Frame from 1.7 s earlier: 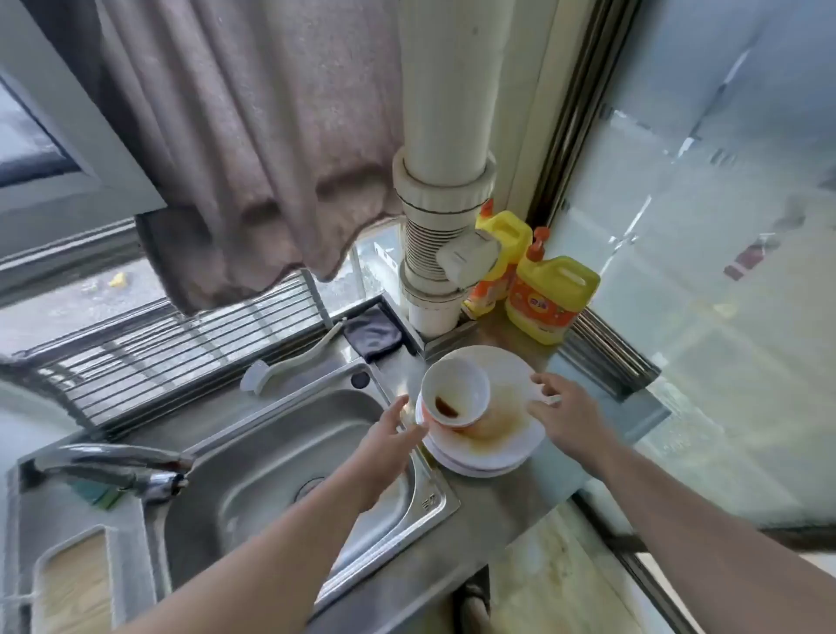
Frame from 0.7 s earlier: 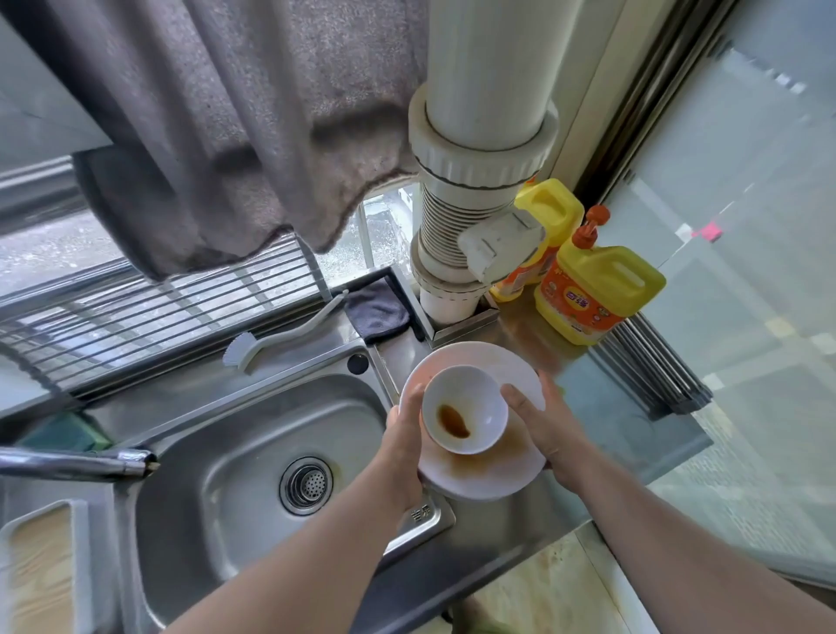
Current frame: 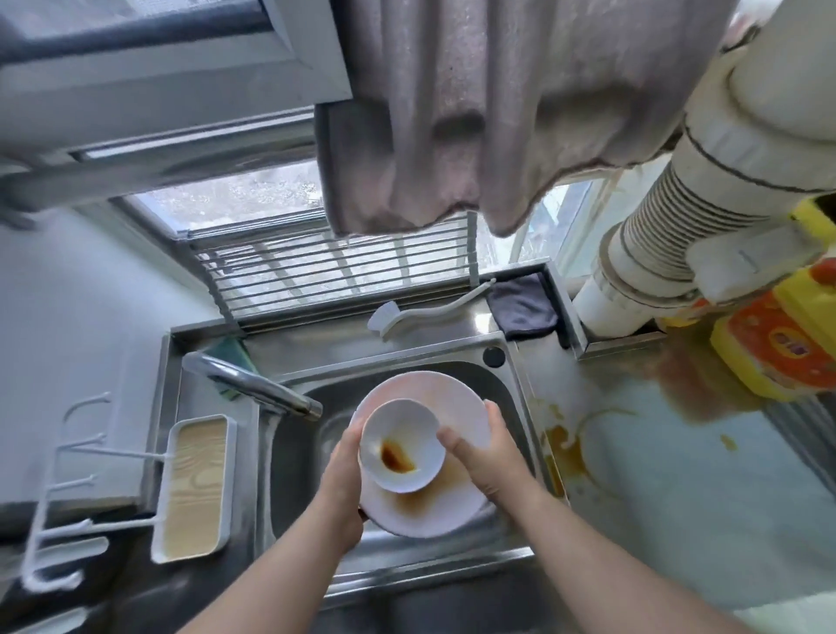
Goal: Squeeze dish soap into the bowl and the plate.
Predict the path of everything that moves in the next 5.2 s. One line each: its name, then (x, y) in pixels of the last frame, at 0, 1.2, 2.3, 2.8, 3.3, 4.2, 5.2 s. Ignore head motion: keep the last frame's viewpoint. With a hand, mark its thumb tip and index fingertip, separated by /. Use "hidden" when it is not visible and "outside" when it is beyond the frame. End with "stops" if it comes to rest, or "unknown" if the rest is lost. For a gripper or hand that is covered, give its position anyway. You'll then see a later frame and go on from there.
small white bowl: (402, 446) (385, 453) stops
white plate: (422, 454) (392, 453) stops
yellow dish soap bottle with red pump: (784, 333) (784, 333) (781, 339) (813, 406) (539, 361) (460, 284) (470, 291)
dark gray cloth: (522, 305) (522, 305) (522, 305) (522, 305) (522, 305) (532, 310) (713, 448)
left hand: (371, 418)/(389, 432) (366, 424)/(368, 401) (702, 389)/(716, 358) (557, 374)/(568, 362) (516, 388)/(529, 319) (459, 308)/(428, 276) (553, 423)/(540, 385)
right hand: (435, 430)/(463, 408) (428, 419)/(442, 395) outside outside (569, 386)/(588, 344) (519, 358)/(511, 322) (682, 470)/(679, 450)

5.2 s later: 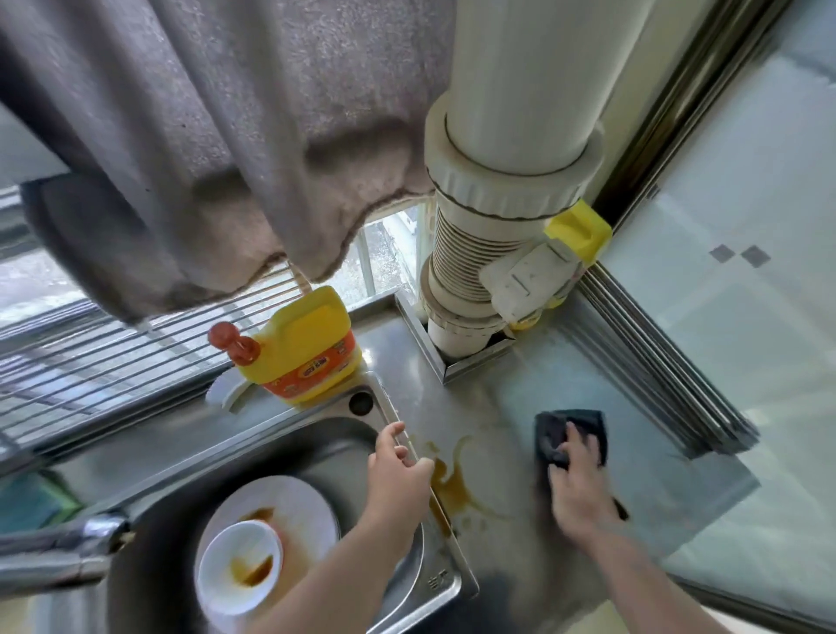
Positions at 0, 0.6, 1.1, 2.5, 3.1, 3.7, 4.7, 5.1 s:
small white bowl: (240, 567) (240, 567) (240, 567) (240, 567) (240, 567) (208, 594) (217, 425) (215, 416)
dark gray cloth: (571, 441) (473, 543) (425, 502) stops
white dish brush: (230, 388) (230, 388) (246, 381) (237, 412) (202, 403) stops
left hand: (424, 464)/(406, 425) (344, 515)/(343, 483) (254, 407)/(221, 366) (218, 455)/(195, 443) (195, 547)/(194, 505) (205, 602)/(204, 576) (238, 431)/(243, 401) (238, 427)/(244, 400)
right hand: (552, 469)/(548, 448) outside/(446, 592) (354, 447)/(349, 434) (368, 458)/(353, 443) (264, 531)/(259, 507) (269, 589)/(259, 505) (205, 359)/(208, 341) (209, 340)/(219, 339)

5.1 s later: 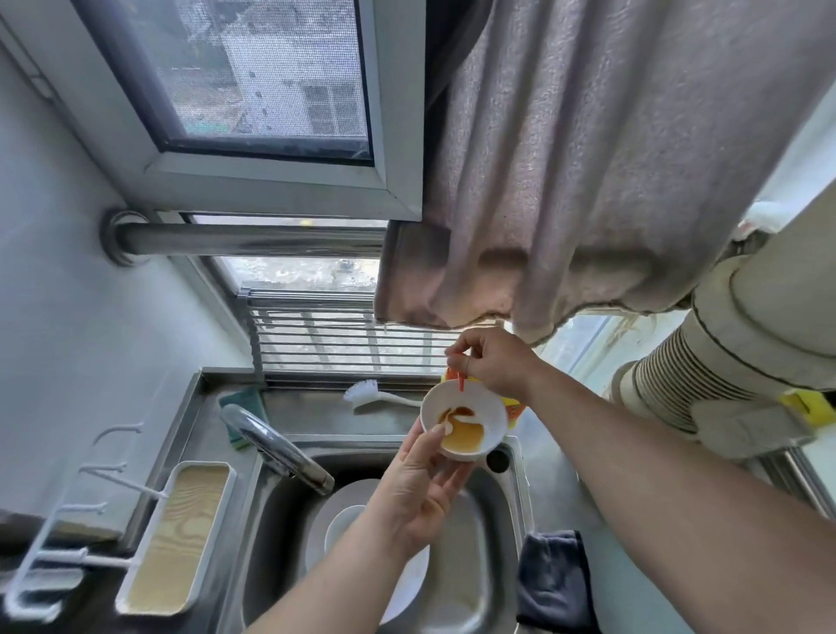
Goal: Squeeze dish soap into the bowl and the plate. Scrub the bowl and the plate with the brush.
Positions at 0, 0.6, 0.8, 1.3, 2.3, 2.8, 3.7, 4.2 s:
small white bowl: (464, 418) (456, 431) (458, 429) (459, 430) (334, 522) (305, 542) (314, 551) (323, 549)
white dish brush: (392, 397) (392, 397) (392, 397) (392, 397) (385, 395) (354, 410) (330, 576) (345, 566)
left hand: (456, 433)/(451, 413) (447, 446)/(444, 427) (450, 445)/(447, 427) (451, 448)/(447, 430) (323, 548)/(329, 519) (284, 577)/(294, 538) (282, 520)/(306, 521) (290, 512)/(314, 519)
right hand: (445, 358)/(451, 361) (445, 353)/(452, 357) (443, 360)/(452, 362) (443, 361)/(453, 362) (395, 418)/(390, 397) (377, 408)/(373, 413) (352, 581)/(340, 565) (369, 588)/(362, 581)

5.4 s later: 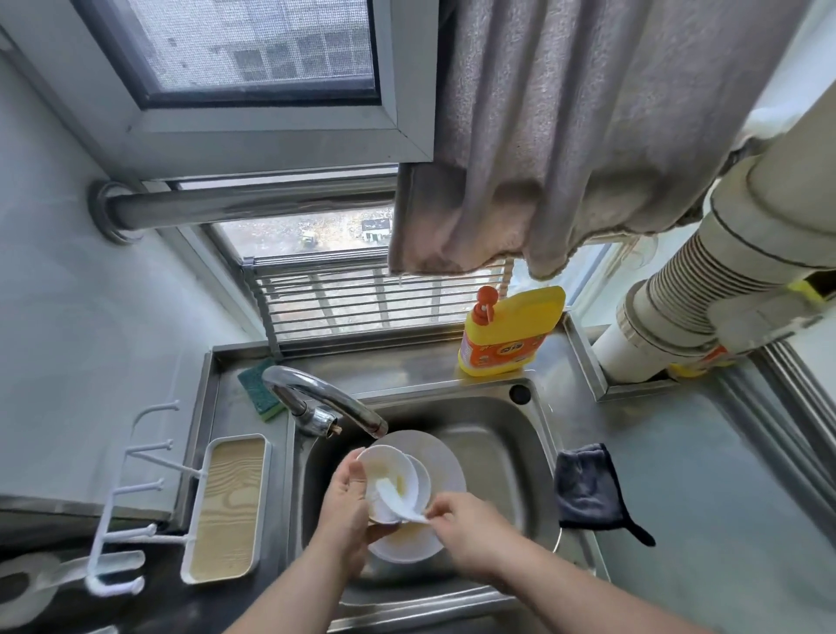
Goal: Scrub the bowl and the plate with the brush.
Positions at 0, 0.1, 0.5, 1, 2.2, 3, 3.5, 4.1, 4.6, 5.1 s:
small white bowl: (385, 484) (392, 482) (390, 473) (393, 475) (377, 470) (385, 482) (391, 471) (392, 451) (392, 473) (383, 462)
white dish brush: (418, 516) (407, 501) (407, 487) (435, 477) (409, 521) (415, 521) (432, 490) (421, 500) (421, 511) (435, 484)
left hand: (362, 454)/(380, 455) (366, 460)/(380, 455) (365, 448)/(379, 446) (367, 447)/(386, 451) (372, 449)/(368, 438) (369, 490)/(368, 456) (378, 489)/(377, 445) (388, 493)/(381, 436) (390, 496)/(379, 449) (400, 480)/(370, 454)
right hand: (432, 519)/(425, 526) (421, 505)/(413, 514) (417, 488)/(408, 492) (449, 483)/(444, 482) (429, 534)/(421, 534) (426, 528)/(416, 518) (446, 496)/(432, 492) (434, 501)/(420, 502) (430, 513)/(420, 510) (457, 500)/(437, 490)

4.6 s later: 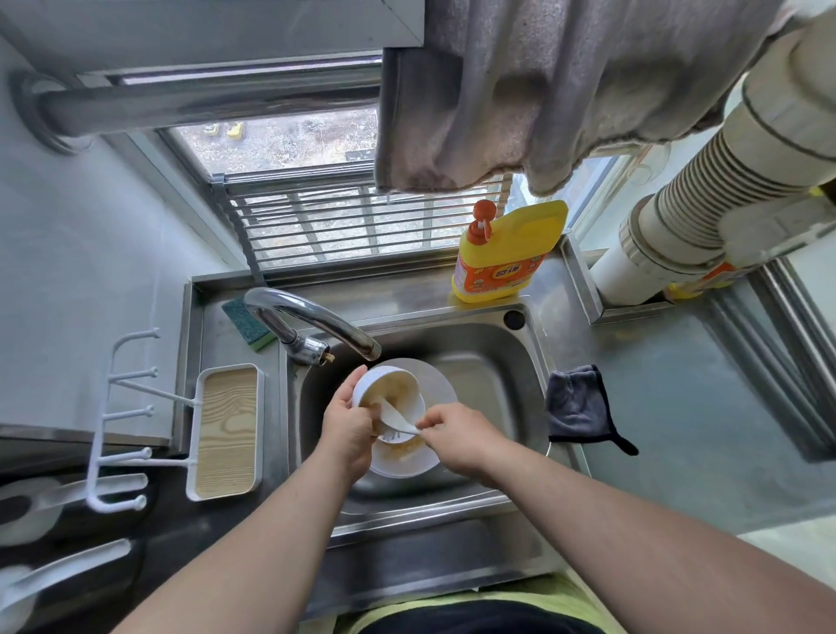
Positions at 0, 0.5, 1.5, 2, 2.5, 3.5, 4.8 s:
white dish brush: (417, 430) (429, 406) (428, 418) (428, 421) (418, 397) (425, 423) (422, 426)
left hand: (385, 419)/(373, 375) (395, 403)/(364, 380) (367, 405)/(376, 375) (366, 402)/(366, 376) (383, 381)/(392, 375) (374, 392)/(373, 372) (359, 385)/(369, 381)
right hand: (425, 431)/(416, 430) (452, 419)/(431, 411) (454, 434)/(427, 419) (455, 432)/(427, 421) (445, 414)/(414, 399) (443, 429)/(425, 418) (446, 442)/(429, 434)

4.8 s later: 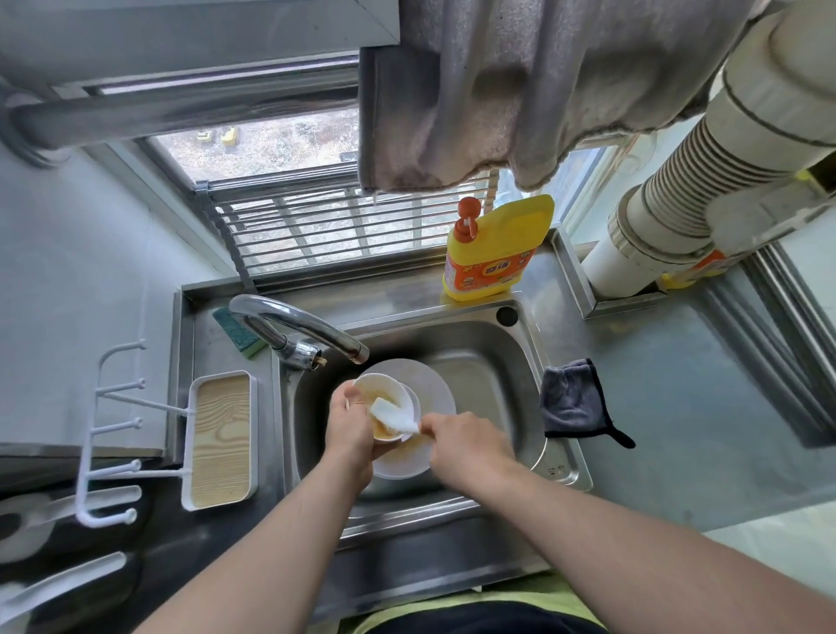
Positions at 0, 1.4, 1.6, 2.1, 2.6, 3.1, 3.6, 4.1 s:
small white bowl: (380, 407) (382, 413) (388, 417) (368, 402) (470, 390) (495, 413) (483, 415) (483, 415)
white dish brush: (415, 427) (458, 417) (456, 418) (444, 425) (498, 419) (512, 430) (478, 423) (432, 426)
left hand: (352, 388)/(362, 384) (399, 446)/(377, 388) (397, 449)/(383, 390) (388, 423)/(351, 378) (454, 405)/(449, 369) (473, 405)/(470, 385) (362, 415)/(364, 403) (367, 428)/(371, 408)
right hand: (440, 443)/(422, 435) (472, 426)/(463, 424) (468, 425)/(459, 425) (459, 429)/(450, 433) (511, 433)/(492, 419) (516, 439)/(498, 435) (486, 434)/(469, 416) (451, 435)/(434, 423)

